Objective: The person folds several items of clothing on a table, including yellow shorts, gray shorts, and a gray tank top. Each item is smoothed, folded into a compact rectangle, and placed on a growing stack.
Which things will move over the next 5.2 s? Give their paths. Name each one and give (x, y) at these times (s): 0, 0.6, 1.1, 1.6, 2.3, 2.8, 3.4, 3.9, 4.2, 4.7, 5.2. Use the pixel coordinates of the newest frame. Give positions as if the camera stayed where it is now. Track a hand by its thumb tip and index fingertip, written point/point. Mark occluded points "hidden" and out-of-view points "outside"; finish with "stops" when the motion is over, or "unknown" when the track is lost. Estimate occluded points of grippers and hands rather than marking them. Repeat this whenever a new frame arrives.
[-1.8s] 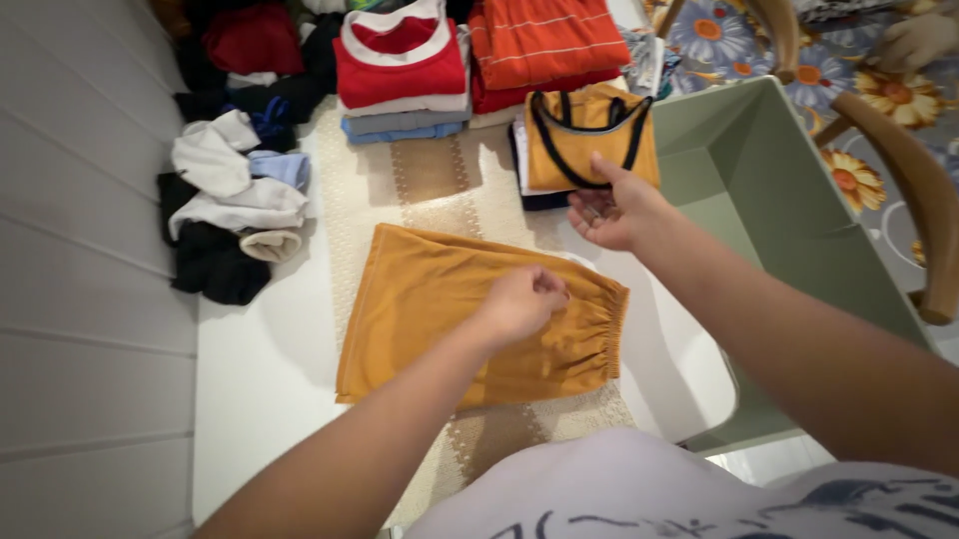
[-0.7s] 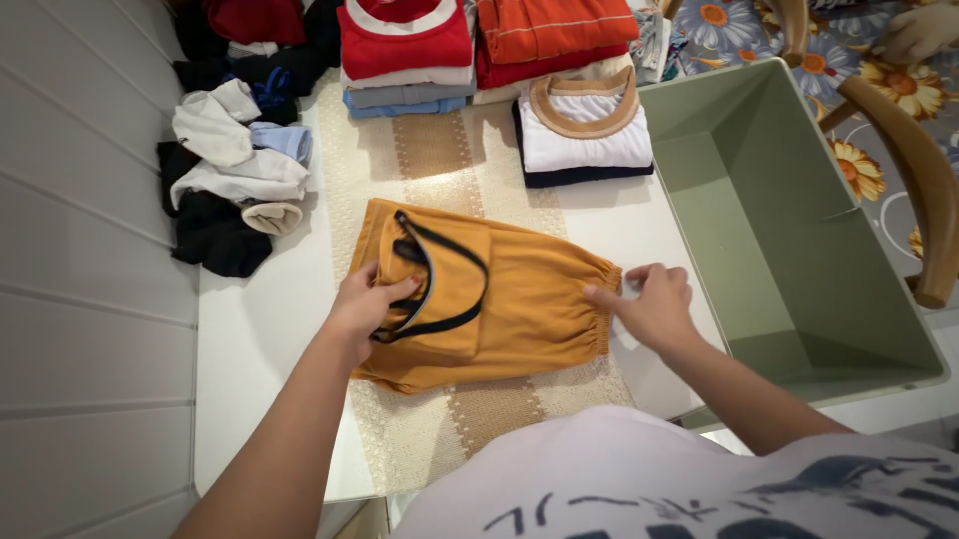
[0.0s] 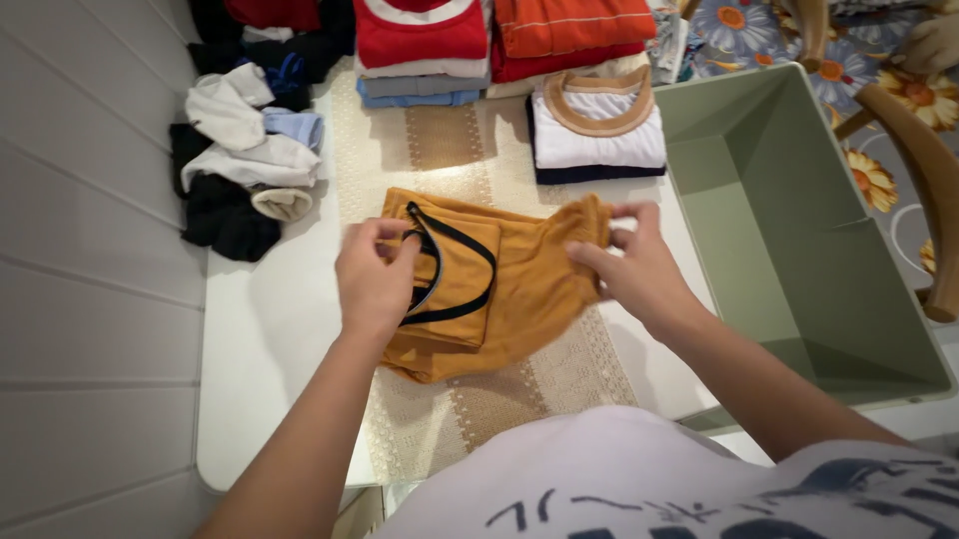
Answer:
yellow shorts: (512, 289) (406, 290) (419, 275) (433, 287) (511, 253) (497, 253) (562, 71) outside outside outside outside
left hand: (412, 241)/(396, 226) (366, 249)/(361, 259) (432, 271)/(396, 231) (405, 286)/(365, 298) (520, 257)/(502, 207) (470, 254)/(420, 276) (526, 62)/(487, 61) outside outside (475, 63)/(439, 14) (349, 154)/(315, 121)
right hand: (575, 248)/(609, 217) (410, 256)/(400, 232) (433, 276)/(420, 226) (434, 245)/(465, 218) (524, 249)/(519, 206) (540, 233)/(578, 225) (645, 37)/(669, 12) outside outside (492, 28)/outside (341, 108)/(331, 81)

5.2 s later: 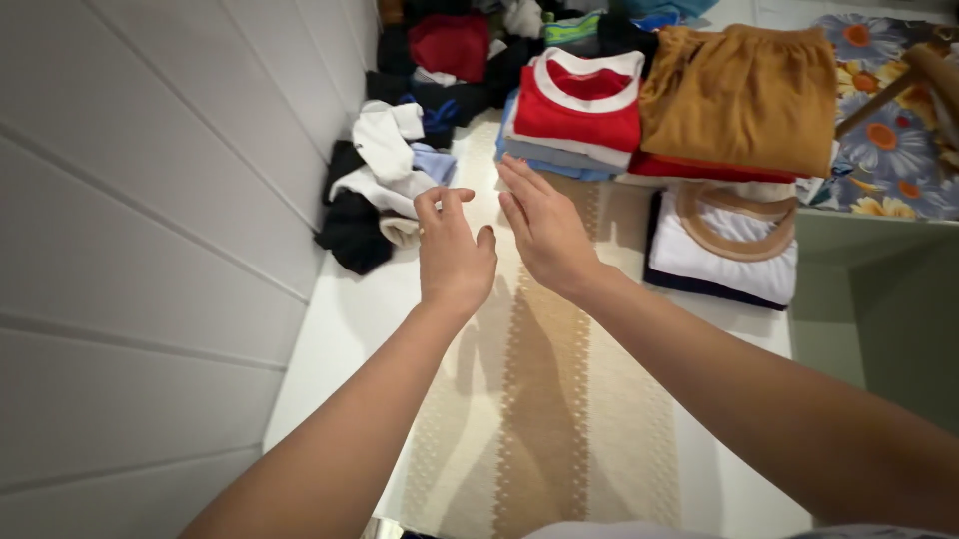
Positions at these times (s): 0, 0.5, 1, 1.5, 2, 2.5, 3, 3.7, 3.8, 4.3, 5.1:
gray shorts: outside outside outside (366, 83) (497, 220) (575, 275) (576, 346) (635, 238) (645, 221) (651, 239) (618, 215)
left hand: (488, 233)/(467, 195) (436, 161)/(422, 128) (410, 162)/(399, 133) (357, 67)/(316, 65) (488, 144)/(504, 169) (503, 168)/(521, 193) (555, 278)/(539, 290) (503, 179)/(545, 154) (501, 159)/(540, 134) (484, 186)/(551, 174) (651, 180)/(592, 133)
right hand: (501, 196)/(497, 167) (483, 12)/(484, 7) outside (372, 70)/(387, 37) (539, 197)/(535, 198) (690, 255)/(650, 259) (638, 321)/(613, 304) (742, 158)/(741, 136) (756, 133)/(745, 121) (791, 175)/(781, 178) (724, 140)/(705, 114)

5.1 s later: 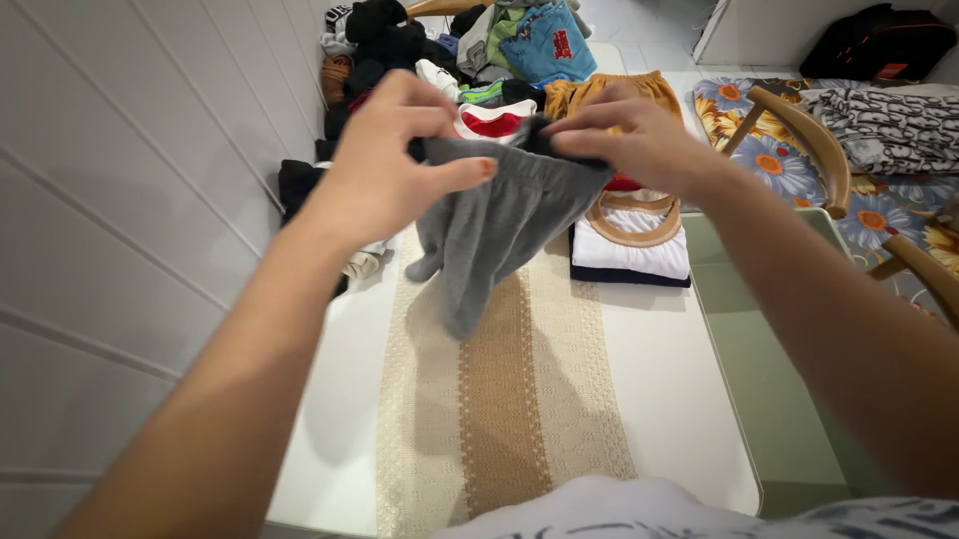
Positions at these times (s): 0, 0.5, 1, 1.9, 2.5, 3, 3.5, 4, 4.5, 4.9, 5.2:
gray shorts: (502, 213) (543, 258) (491, 213) (497, 334) (505, 355) (506, 377) (489, 387) (491, 374) stops
left hand: (489, 170)/(452, 149) (471, 203)/(431, 200) (421, 175)/(405, 176) (561, 412)/(570, 376) (485, 373)/(476, 355) (450, 298)/(437, 279) (428, 311)/(416, 315) (399, 262)/(390, 256) (480, 346)/(467, 307) (410, 386)/(419, 383) (429, 491)/(441, 478)
right hand: (566, 154)/(555, 140) (643, 106)/(626, 111) (594, 188)/(608, 179) (616, 295)/(606, 281) (547, 428)/(556, 341) (570, 328)/(585, 327) (562, 313)/(573, 328) (593, 300)/(601, 312) (546, 403)/(550, 351) (601, 426)/(588, 396) (625, 453)/(598, 423)

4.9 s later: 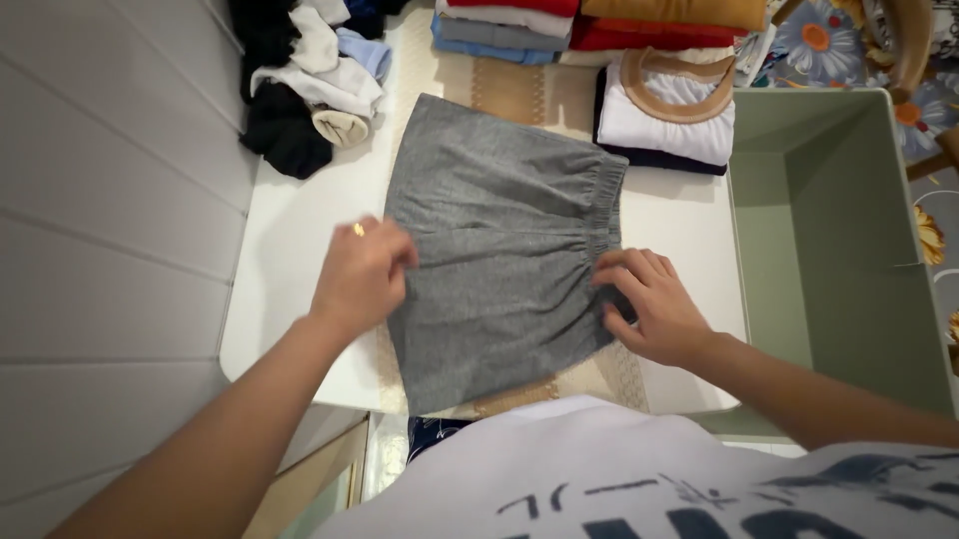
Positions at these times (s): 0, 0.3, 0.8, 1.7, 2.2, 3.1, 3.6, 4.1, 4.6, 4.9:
gray shorts: (502, 247) (500, 250) (515, 264) (524, 216) (522, 213) (509, 213) (502, 220) (496, 212) (479, 211) (484, 208)
left hand: (395, 263)/(406, 260) (419, 372)/(432, 361) (424, 325)/(422, 324) (450, 142)/(433, 144) (454, 181)/(415, 195) (408, 238)/(391, 237) (410, 239)/(391, 242) (394, 233)/(387, 237) (391, 241)/(389, 255) (453, 260)/(441, 275)
right hand: (607, 313)/(598, 281) (628, 340)/(606, 310) (628, 324)/(617, 299) (637, 217)/(647, 229) (558, 232)/(559, 201) (516, 254)/(524, 194) (483, 136)/(480, 124) (445, 109)/(454, 102) (493, 186)/(497, 161) (506, 249)/(512, 203)

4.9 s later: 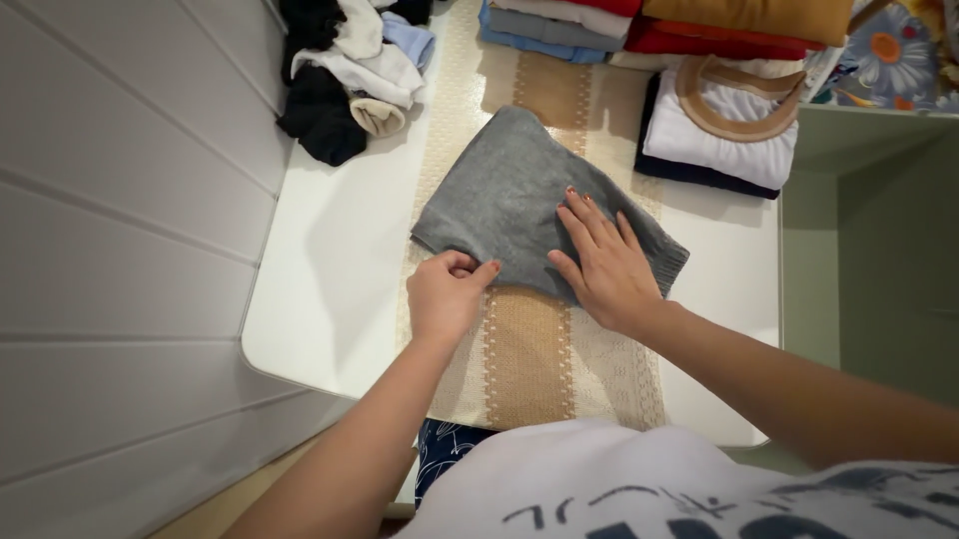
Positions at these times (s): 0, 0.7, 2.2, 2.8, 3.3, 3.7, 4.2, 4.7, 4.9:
gray shorts: (539, 214) (541, 221) (557, 242) (542, 239) (545, 239) (547, 239) (539, 236) (562, 238) (558, 238)
left hand: (497, 263)/(481, 276) (458, 261)/(443, 275) (446, 265)/(457, 252) (410, 262)/(405, 247) (473, 293)/(459, 267) (430, 249)/(421, 245) (419, 240)/(396, 241) (460, 237)/(448, 244) (456, 231)/(444, 234)
right hand: (553, 257)/(564, 210) (556, 255)/(571, 211) (495, 147)/(494, 134) (531, 131)/(537, 110) (551, 203)/(575, 201) (571, 190)/(573, 171) (592, 234)/(602, 205) (604, 300)/(618, 246) (603, 304)/(615, 250)

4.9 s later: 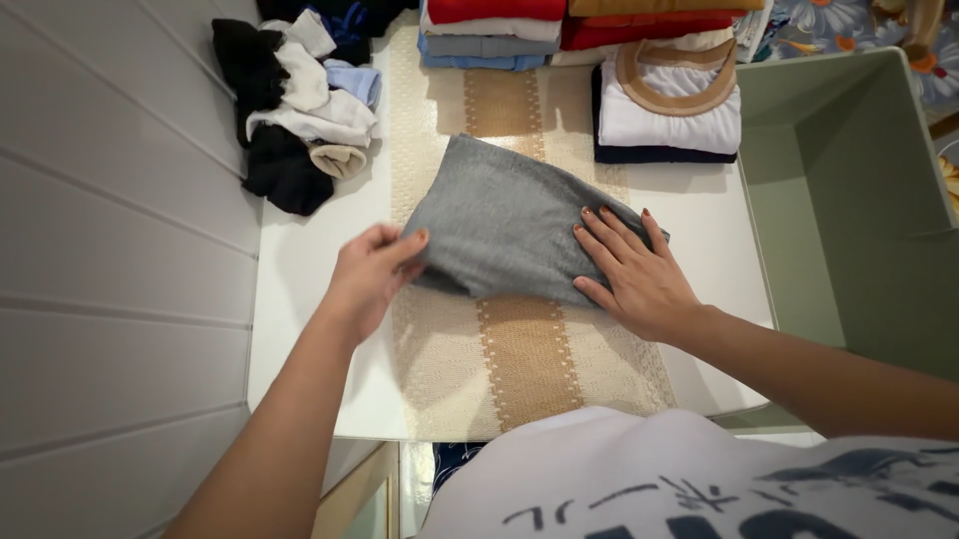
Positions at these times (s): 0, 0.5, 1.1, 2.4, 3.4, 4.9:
gray shorts: (521, 228) (521, 234) (539, 262) (534, 254) (534, 254) (519, 247)
left hand: (422, 241)/(412, 247) (427, 248)/(398, 229) (431, 239)/(407, 241) (530, 240)/(506, 192) (501, 277)/(469, 230) (424, 310)/(428, 306)
right hand: (578, 282)/(579, 228) (600, 266)/(617, 212) (647, 207)/(680, 212) (566, 251)/(576, 198) (565, 246)/(577, 192) (489, 358)/(469, 257)

